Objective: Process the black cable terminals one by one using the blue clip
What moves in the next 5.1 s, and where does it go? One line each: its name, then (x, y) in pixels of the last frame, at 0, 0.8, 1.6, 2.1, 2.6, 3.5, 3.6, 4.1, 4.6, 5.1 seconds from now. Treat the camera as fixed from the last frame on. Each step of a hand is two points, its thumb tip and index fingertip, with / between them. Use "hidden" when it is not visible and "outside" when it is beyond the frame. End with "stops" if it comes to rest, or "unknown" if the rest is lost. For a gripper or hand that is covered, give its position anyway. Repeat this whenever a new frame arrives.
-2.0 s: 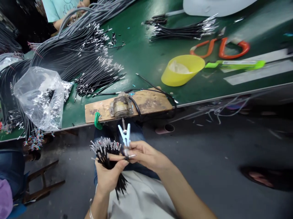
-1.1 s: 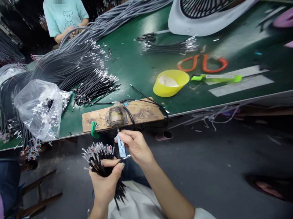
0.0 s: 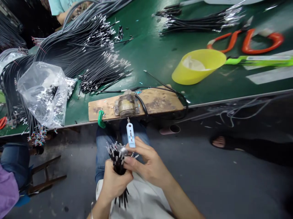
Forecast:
bundle of short black cables: (119, 169) (117, 169) (114, 163) (112, 157) (114, 163) (116, 167) (116, 167) (118, 167) (119, 168) (114, 163)
left hand: (132, 171)/(132, 175) (124, 155)/(130, 167) (132, 161)/(130, 161) (128, 153)/(126, 151) (131, 161)/(127, 158) (128, 160)/(130, 160) (126, 159)/(126, 158) (128, 155)/(127, 158) (130, 157)/(131, 162) (129, 157)/(130, 159)
right hand: (123, 155)/(123, 157) (133, 150)/(125, 152) (129, 149)/(129, 151) (125, 122)/(129, 133) (145, 128)/(145, 141) (126, 151)/(132, 162) (127, 150)/(132, 161) (128, 150)/(124, 153) (129, 149)/(131, 156) (132, 149)/(127, 149)

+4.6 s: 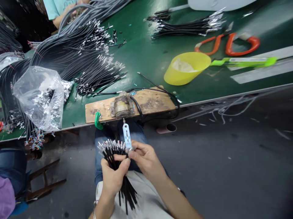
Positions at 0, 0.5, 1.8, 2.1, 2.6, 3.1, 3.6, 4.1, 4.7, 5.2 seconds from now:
bundle of short black cables: (117, 169) (112, 164) (109, 171) (115, 174) (114, 168) (116, 170) (116, 171) (107, 166) (109, 157) (110, 167)
left hand: (127, 157)/(129, 162) (126, 158)/(127, 159) (125, 162)/(126, 163) (126, 163)/(130, 172) (129, 164)/(126, 164) (124, 159)/(125, 167) (121, 157)/(122, 168) (123, 161)/(120, 160) (124, 153)/(125, 152) (122, 159)/(122, 154)
right hand: (126, 150)/(128, 157) (129, 150)/(123, 150) (130, 159)/(126, 151) (130, 154)/(129, 149) (128, 156)/(131, 162) (127, 155)/(130, 161) (128, 159)/(127, 156) (131, 129)/(124, 135) (132, 124)/(120, 132) (135, 146)/(136, 151)

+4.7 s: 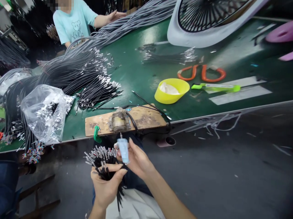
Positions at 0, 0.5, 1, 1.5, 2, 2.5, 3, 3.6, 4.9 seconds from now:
bundle of short black cables: (108, 172) (109, 183) (116, 188) (115, 185) (115, 184) (112, 182) (106, 178) (110, 181) (116, 187)
left hand: (123, 168)/(123, 168) (121, 174)/(121, 169) (124, 184)/(128, 196) (120, 171)/(124, 180) (125, 175)/(126, 181) (124, 176)/(125, 175) (122, 172)/(120, 172) (125, 177)/(122, 177) (119, 171)/(123, 187)
right hand: (129, 139)/(119, 146) (133, 161)/(134, 167) (118, 173)/(116, 174) (122, 166)/(121, 173) (125, 166)/(129, 176) (124, 168)/(121, 172) (122, 139)/(117, 150) (133, 146)/(125, 150) (125, 164)/(120, 171)

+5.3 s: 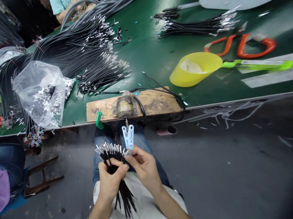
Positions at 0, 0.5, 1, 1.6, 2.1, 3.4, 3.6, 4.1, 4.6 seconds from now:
bundle of short black cables: (116, 172) (113, 169) (109, 170) (111, 163) (113, 170) (115, 172) (112, 170) (112, 170) (113, 172)
left hand: (126, 163)/(125, 171) (126, 161)/(126, 163) (126, 165)/(125, 165) (129, 155)/(126, 154) (124, 159)/(123, 155) (125, 162)/(127, 168) (121, 159)/(124, 164) (123, 160)/(125, 164) (125, 162)/(126, 167)
right hand: (125, 153)/(127, 161) (127, 153)/(122, 156) (138, 131)/(124, 140) (132, 120)/(120, 133) (134, 145)/(134, 151) (129, 153)/(128, 159) (132, 159)/(129, 162) (130, 151)/(126, 159) (129, 153)/(130, 161)

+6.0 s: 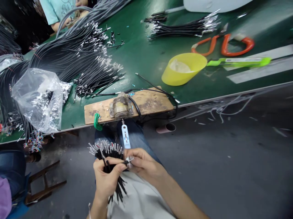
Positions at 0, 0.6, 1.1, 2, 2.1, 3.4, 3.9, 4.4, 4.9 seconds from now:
bundle of short black cables: (110, 167) (105, 168) (110, 166) (115, 169) (116, 169) (105, 165) (112, 167) (105, 168) (108, 162)
left hand: (124, 161)/(126, 165) (120, 160)/(119, 159) (125, 159)/(124, 159) (120, 157)/(125, 165) (121, 159)/(128, 168) (119, 158)/(118, 158) (122, 161)/(123, 164) (123, 165)/(119, 164) (125, 157)/(122, 156)
right hand: (131, 157)/(135, 167) (122, 124)/(119, 137) (136, 124)/(128, 135) (125, 153)/(121, 159) (126, 151)/(123, 159) (124, 127)/(125, 138) (125, 158)/(124, 161) (128, 125)/(125, 136) (131, 120)/(126, 134)

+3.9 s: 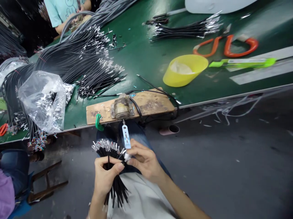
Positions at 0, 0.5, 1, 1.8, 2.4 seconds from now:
bundle of short black cables: (113, 167) (106, 167) (109, 162) (115, 172) (115, 172)
left hand: (123, 161)/(124, 164) (123, 165)/(120, 164) (126, 157)/(123, 156) (125, 163)/(129, 166) (126, 163)/(131, 163)
right hand: (125, 158)/(124, 161) (128, 126)/(126, 137) (131, 121)/(126, 134) (126, 155)/(124, 163) (124, 155)/(125, 158)

